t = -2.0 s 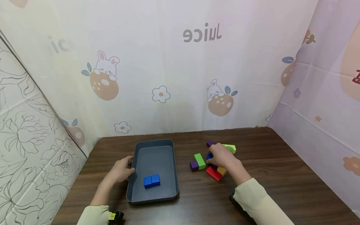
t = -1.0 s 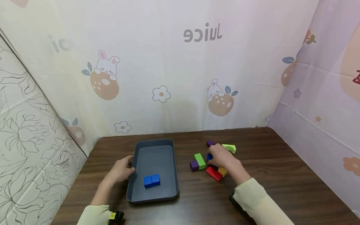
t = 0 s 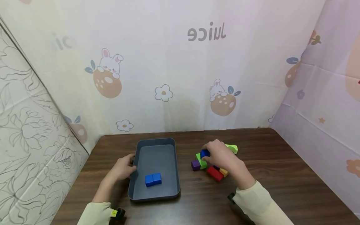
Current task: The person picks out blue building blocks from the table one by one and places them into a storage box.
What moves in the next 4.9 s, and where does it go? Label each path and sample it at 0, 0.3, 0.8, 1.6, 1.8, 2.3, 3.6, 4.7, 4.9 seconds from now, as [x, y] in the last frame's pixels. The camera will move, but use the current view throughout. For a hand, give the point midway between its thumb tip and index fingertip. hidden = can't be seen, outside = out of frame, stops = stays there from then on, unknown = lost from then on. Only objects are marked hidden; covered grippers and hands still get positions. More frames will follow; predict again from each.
blue cube block: [205, 154] [198, 154] [184, 156] [168, 161] [167, 163] [165, 169] [162, 176] [159, 180] [160, 179]
right hand: [208, 158] [201, 158] [186, 159] [170, 165] [169, 167] [168, 173] [167, 180] [162, 184] [162, 182]

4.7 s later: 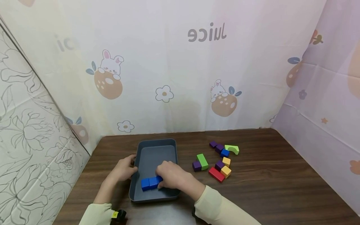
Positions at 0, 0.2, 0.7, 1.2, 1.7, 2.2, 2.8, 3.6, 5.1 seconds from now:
right hand: [163, 185] [163, 183] [169, 174] [180, 167] [193, 163] [205, 160] [219, 157] [231, 154] [234, 156]

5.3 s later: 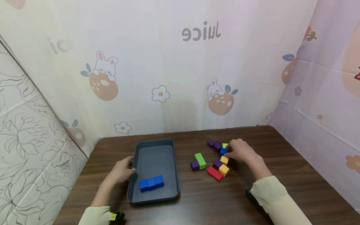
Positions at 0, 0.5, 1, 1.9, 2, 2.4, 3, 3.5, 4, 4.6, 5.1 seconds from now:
blue cube block: [223, 152] [229, 155] [229, 155] [228, 155] [229, 155] [230, 154] [230, 152] [224, 150] [212, 148] [201, 148] [192, 148]
right hand: [232, 155] [238, 159] [235, 159] [234, 158] [234, 159] [235, 157] [234, 155] [227, 153] [216, 151] [204, 151] [196, 152]

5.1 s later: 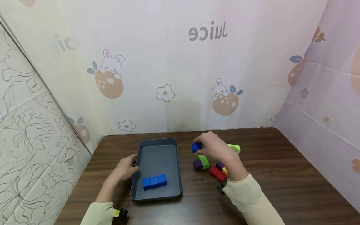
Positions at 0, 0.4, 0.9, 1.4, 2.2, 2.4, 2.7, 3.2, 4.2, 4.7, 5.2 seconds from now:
blue cube block: [196, 148] [194, 149] [186, 156] [180, 161] [171, 170] [170, 173] [169, 176] stops
right hand: [200, 151] [197, 153] [189, 160] [183, 164] [175, 174] [174, 177] [173, 180] [172, 182] [172, 183] [171, 179] unknown

